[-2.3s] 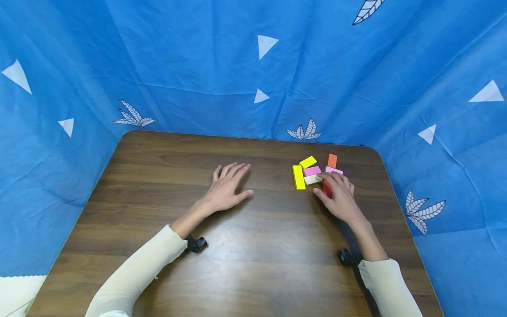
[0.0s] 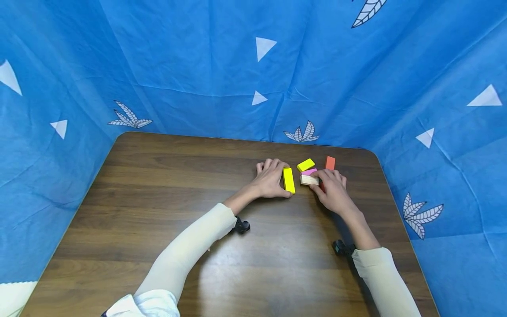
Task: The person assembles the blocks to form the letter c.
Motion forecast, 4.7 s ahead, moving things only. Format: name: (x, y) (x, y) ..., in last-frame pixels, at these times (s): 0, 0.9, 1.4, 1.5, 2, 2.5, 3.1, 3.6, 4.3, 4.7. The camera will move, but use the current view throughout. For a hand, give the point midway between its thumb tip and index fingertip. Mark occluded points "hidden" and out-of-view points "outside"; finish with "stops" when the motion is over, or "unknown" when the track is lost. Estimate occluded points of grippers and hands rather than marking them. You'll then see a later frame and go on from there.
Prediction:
long yellow block: (289, 180) (258, 178) (236, 178) (232, 179) (223, 179) (218, 180) stops
cream block: (309, 180) (293, 171) (285, 172) (282, 171) (272, 167) (261, 165) (250, 164) (244, 163) (234, 162) (229, 162)
left hand: (291, 181) (259, 179) (237, 180) (234, 180) (223, 180) (218, 180) stops
right hand: (312, 183) (295, 173) (286, 172) (284, 172) (273, 168) (263, 166) (251, 164) (243, 163) (233, 161) (228, 161)

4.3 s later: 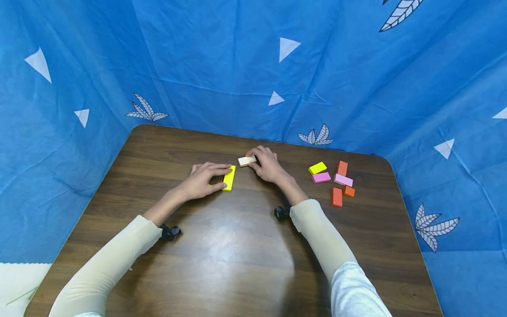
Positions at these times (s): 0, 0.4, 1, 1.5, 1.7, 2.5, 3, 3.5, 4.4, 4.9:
bright pink block: (322, 177) (322, 177) (322, 177) (322, 177) (322, 177) (322, 177) (322, 177) (321, 178) (313, 172) (304, 168)
right hand: (246, 160) (241, 159) (239, 159) (240, 156) (250, 157) (317, 173) (324, 177) (323, 179) (314, 173) (304, 169)

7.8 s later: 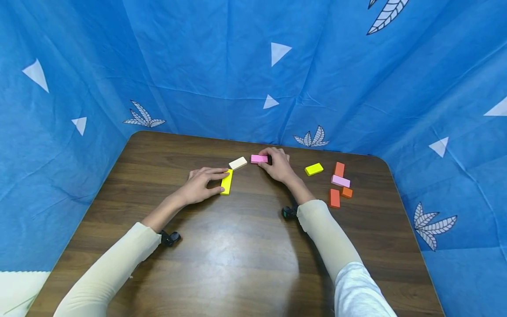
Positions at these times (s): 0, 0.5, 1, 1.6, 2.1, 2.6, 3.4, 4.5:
right hand: (258, 159) (256, 159) (254, 159) (254, 159) (264, 160) (300, 169) (317, 170) (313, 168)

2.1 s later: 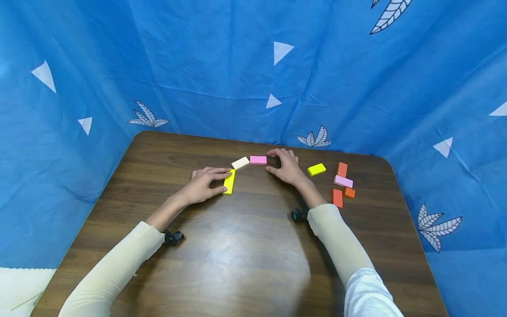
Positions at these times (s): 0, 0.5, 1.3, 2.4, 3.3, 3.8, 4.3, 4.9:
short yellow block: (317, 169) (317, 169) (317, 170) (313, 168) (297, 166) (291, 163) (284, 163) (277, 162)
right hand: (267, 160) (303, 169) (320, 170) (315, 168) (299, 166) (293, 164) (285, 163) (279, 163)

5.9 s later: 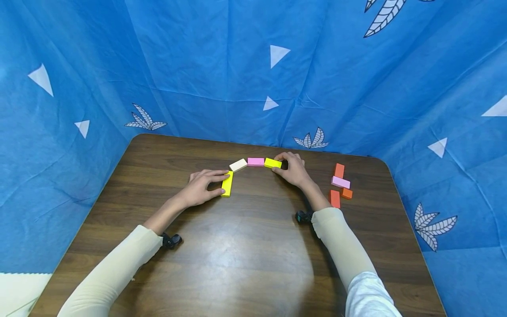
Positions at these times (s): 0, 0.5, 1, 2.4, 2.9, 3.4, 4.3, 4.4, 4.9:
red-orange block: (335, 199) (335, 199) (335, 199) (333, 199) (322, 199) (307, 199) (280, 195) (277, 196) (257, 200)
right hand: (274, 165) (286, 168) (324, 183) (336, 202) (324, 201) (310, 202) (281, 197) (278, 198) (258, 203)

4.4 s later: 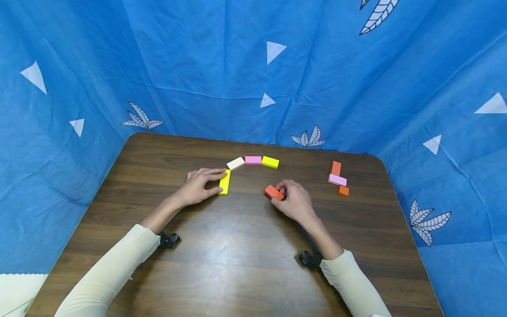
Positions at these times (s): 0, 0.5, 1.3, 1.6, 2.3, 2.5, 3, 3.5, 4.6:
red-orange block: (274, 194) (254, 197) (234, 202) stops
right hand: (275, 195) (255, 200) (234, 204) (231, 205) (228, 204) (228, 203) (269, 194) (324, 181) (340, 181)

